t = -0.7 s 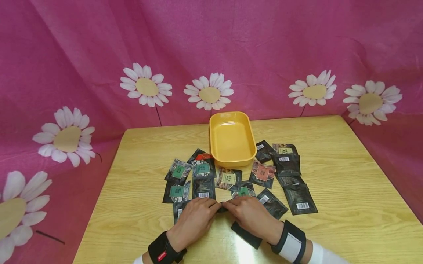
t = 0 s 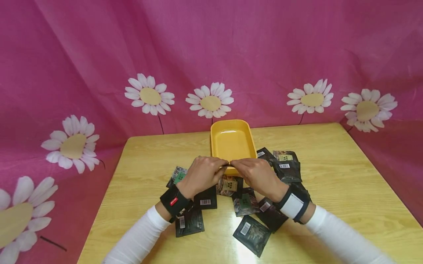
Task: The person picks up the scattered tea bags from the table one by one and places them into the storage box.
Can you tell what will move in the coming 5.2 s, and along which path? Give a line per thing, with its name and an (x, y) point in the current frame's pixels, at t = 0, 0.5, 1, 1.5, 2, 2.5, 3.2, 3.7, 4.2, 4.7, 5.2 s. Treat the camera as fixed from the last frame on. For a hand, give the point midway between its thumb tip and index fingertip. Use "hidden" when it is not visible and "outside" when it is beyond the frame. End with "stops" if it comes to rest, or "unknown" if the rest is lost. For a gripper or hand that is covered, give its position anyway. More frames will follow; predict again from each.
black tea bag with barcode: (229, 166) (230, 140) stops
black tea bag with barcode: (252, 235) (252, 235) (252, 235) (252, 235) (252, 235) (252, 235) (251, 235) (254, 232) (252, 223) (239, 175) (231, 142)
left hand: (229, 165) (231, 141) (228, 137) (225, 141) (232, 140) (237, 190) (250, 232) (249, 230) (242, 221) (235, 173) (229, 142)
right hand: (235, 165) (235, 140) (234, 137) (234, 140) (236, 139) (252, 182) (255, 237) (252, 239) (261, 222) (247, 174) (237, 141)

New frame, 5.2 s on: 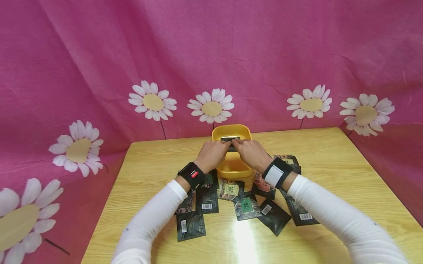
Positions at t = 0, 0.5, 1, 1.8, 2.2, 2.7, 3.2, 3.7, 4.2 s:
black tea bag with barcode: (191, 226) (191, 226) (191, 226) (191, 226) (191, 226) (191, 226) (191, 227) (189, 223) (202, 188)
right hand: (238, 144) (237, 139) (235, 143) (224, 150) (206, 187) (198, 226) (198, 225) (200, 220) (212, 185)

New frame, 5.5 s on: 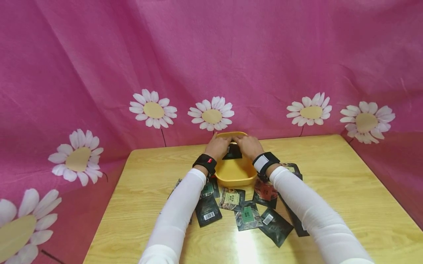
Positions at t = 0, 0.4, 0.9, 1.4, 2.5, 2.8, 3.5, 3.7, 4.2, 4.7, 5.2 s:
black tea bag with barcode: (208, 210) (208, 210) (208, 210) (208, 210) (205, 213) (206, 212) (204, 201) (207, 190) (223, 155) (230, 138) (230, 142)
left hand: (232, 142) (233, 147) (230, 144) (212, 174) (209, 212) (207, 210) (203, 198) (206, 185) (221, 155) (229, 136) (230, 138)
right hand: (239, 140) (235, 147) (233, 146) (220, 173) (212, 210) (212, 209) (212, 197) (215, 184) (230, 153) (235, 135) (235, 137)

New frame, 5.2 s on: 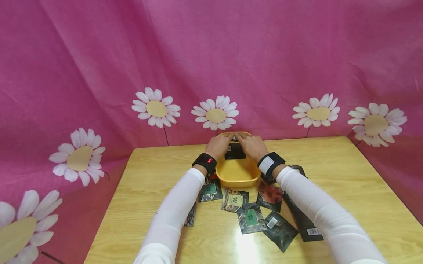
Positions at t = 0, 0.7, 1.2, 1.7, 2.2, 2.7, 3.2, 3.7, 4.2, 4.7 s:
green-label tea bag: (189, 216) (189, 216) (189, 216) (189, 216) (183, 216) (185, 218) (183, 215) (193, 199) (219, 164) (236, 139)
left hand: (234, 138) (236, 148) (223, 151) (185, 178) (187, 214) (187, 213) (185, 211) (193, 198) (217, 162) (235, 139)
right hand: (240, 137) (238, 148) (226, 150) (197, 181) (189, 216) (192, 218) (195, 213) (203, 196) (225, 159) (241, 138)

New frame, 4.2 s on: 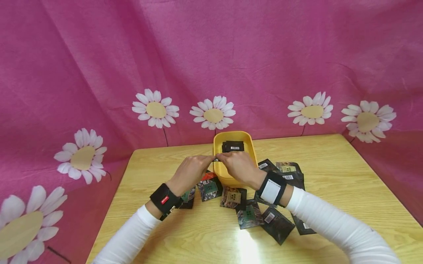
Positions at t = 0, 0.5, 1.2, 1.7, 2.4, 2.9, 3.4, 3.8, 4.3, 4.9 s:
green-label tea bag: (216, 159) (233, 137) (233, 142) (233, 146) stops
green-label tea bag: (187, 199) (187, 199) (187, 199) (187, 199) (187, 199) (187, 199) (182, 195) (182, 196) (182, 195) (210, 161)
left hand: (215, 159) (232, 137) (233, 140) (234, 146) (213, 164) (186, 191) (186, 197) (185, 197) (185, 195) (209, 160)
right hand: (223, 157) (238, 137) (239, 139) (238, 144) (223, 159) (196, 191) (190, 202) (193, 199) (196, 193) (216, 157)

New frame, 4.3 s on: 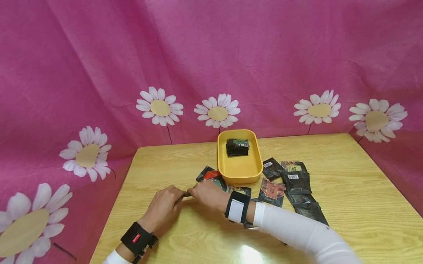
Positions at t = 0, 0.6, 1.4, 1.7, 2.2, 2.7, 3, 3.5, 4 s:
green-label tea bag: (187, 194) (214, 160) (238, 140) stops
left hand: (189, 194) (213, 159) (236, 139) (236, 140) (238, 142) (238, 144) (228, 157) (214, 190) (215, 192)
right hand: (200, 192) (220, 156) (244, 139) (244, 140) (240, 143) (239, 145) (232, 152) (220, 193) (217, 195)

